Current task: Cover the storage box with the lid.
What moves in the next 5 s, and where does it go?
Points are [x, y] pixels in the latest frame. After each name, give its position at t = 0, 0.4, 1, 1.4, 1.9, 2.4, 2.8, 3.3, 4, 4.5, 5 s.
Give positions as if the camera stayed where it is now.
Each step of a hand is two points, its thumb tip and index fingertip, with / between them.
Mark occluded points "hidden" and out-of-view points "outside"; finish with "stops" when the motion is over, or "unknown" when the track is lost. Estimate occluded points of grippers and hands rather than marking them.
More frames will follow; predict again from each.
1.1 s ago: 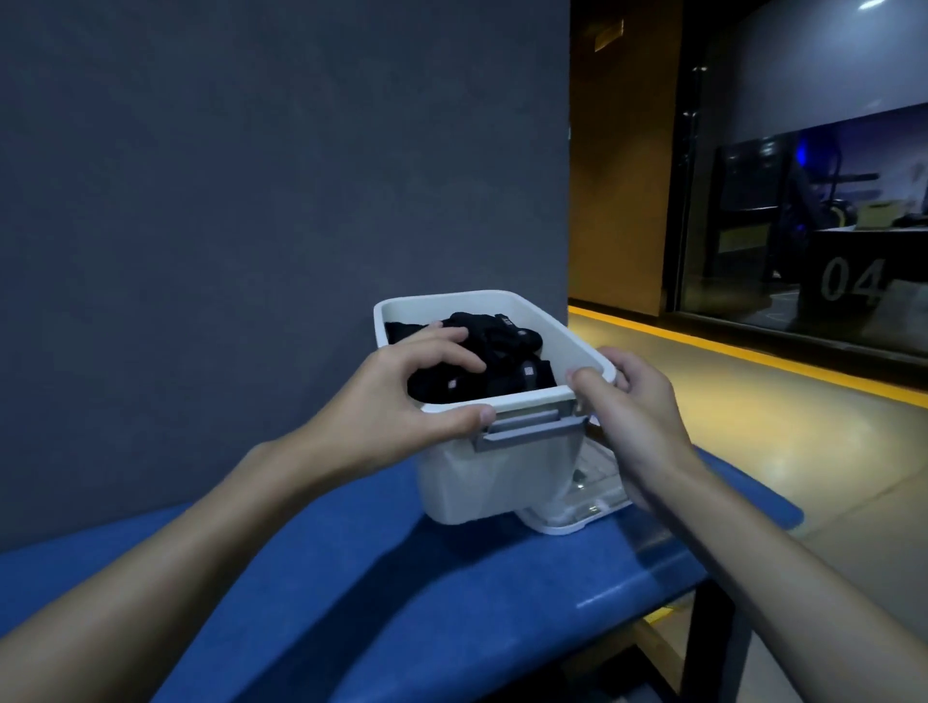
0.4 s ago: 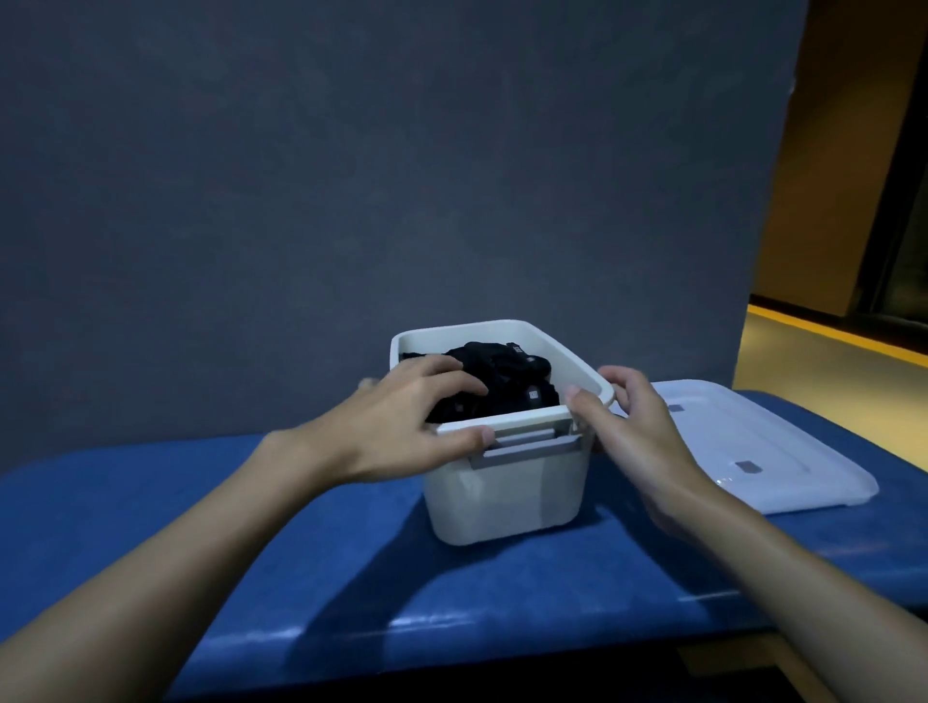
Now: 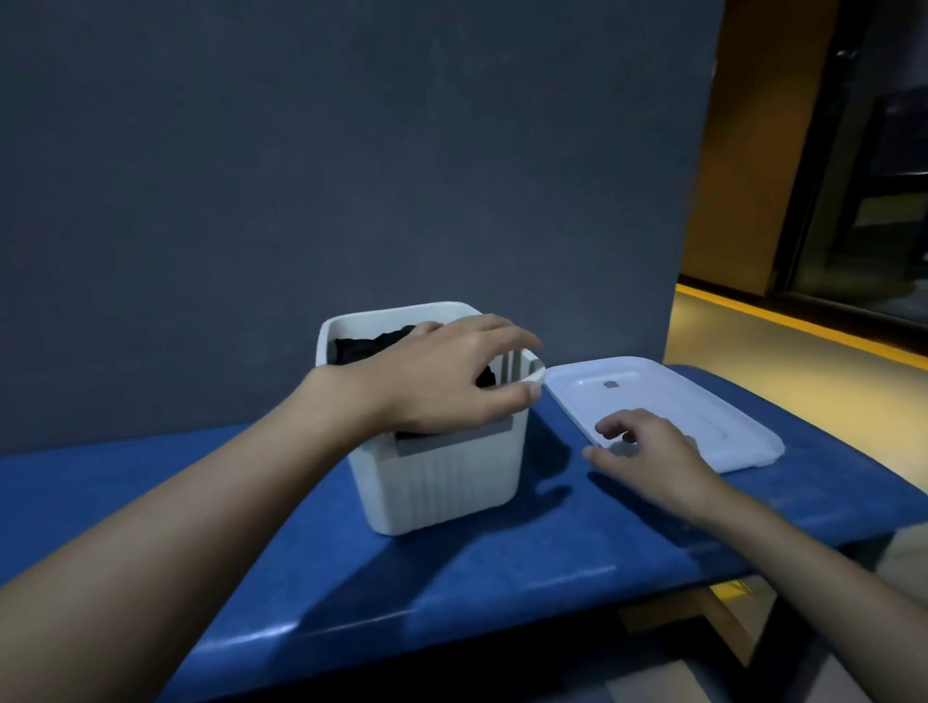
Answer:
white plastic storage box: [432, 423] [427, 425] [426, 425] [433, 424] [442, 443] [442, 443] [442, 443] [440, 442] [440, 435] [444, 441] [448, 434]
white box lid with grey handle: [661, 412] [677, 410] [691, 372] [670, 203] [515, 221] [412, 308] [405, 350] [400, 349] [414, 345] [422, 350] [429, 342]
left hand: [539, 384]/[541, 350] [542, 403]/[552, 364] [548, 396]/[552, 365] [552, 362]/[535, 298] [479, 357]/[426, 242] [398, 417]/[360, 327] [400, 421]/[373, 356] [370, 442]/[367, 370] [505, 462]/[478, 391] [510, 411]/[467, 399] [438, 411]/[449, 374]
right hand: [583, 451]/[597, 435] [635, 464]/[637, 479] [723, 360]/[686, 332] [762, 279]/[797, 208] [602, 313]/[590, 268] [522, 362]/[519, 326] [522, 365]/[506, 355] [528, 354]/[505, 333] [531, 441]/[514, 358] [534, 406]/[521, 363] [545, 374]/[529, 363]

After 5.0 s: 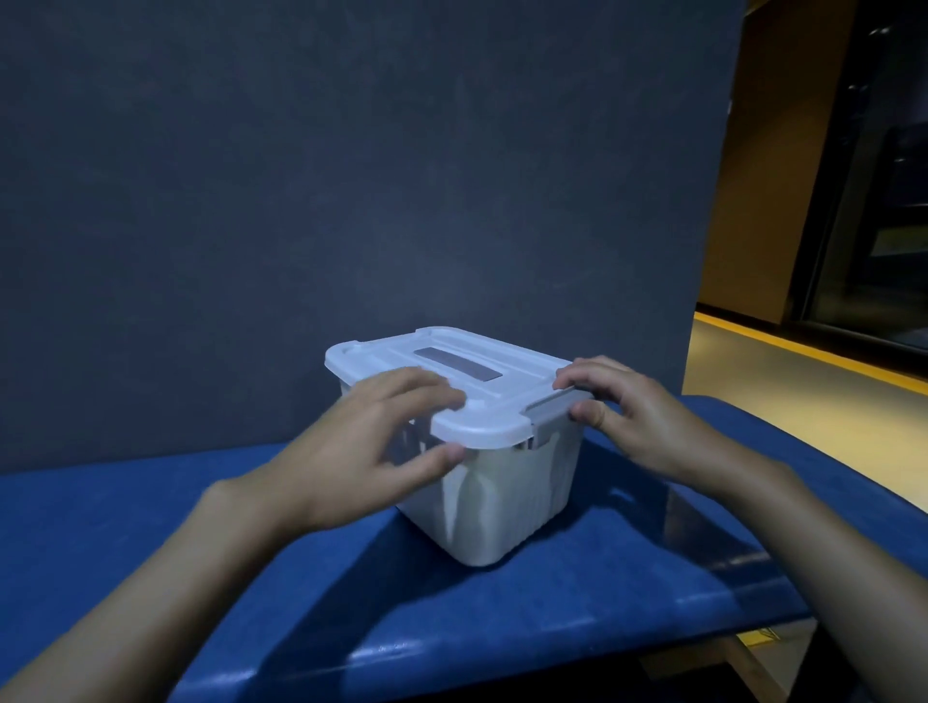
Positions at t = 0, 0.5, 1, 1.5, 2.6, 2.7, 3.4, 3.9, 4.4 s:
white plastic storage box: [467, 464] [480, 473] [486, 476] [488, 479] [484, 484] [482, 484] [492, 478] [348, 468] [280, 445]
white box lid with grey handle: [458, 375] [485, 388] [478, 390] [473, 390] [462, 391] [462, 391] [475, 390] [334, 384] [266, 372]
left hand: [461, 442]/[471, 403] [483, 377]/[482, 374] [403, 365]/[415, 381] [333, 378]/[349, 374] [350, 405]/[358, 399] [350, 407]/[352, 391] [394, 376]/[383, 363] [269, 381]/[255, 369] [204, 369]/[197, 351]
right hand: [566, 405]/[549, 393] [559, 382]/[585, 408] [501, 378]/[501, 376] [371, 378]/[386, 368] [432, 377]/[457, 380] [433, 379]/[463, 395] [498, 366]/[530, 378] [366, 368]/[404, 383] [307, 357]/[332, 377]

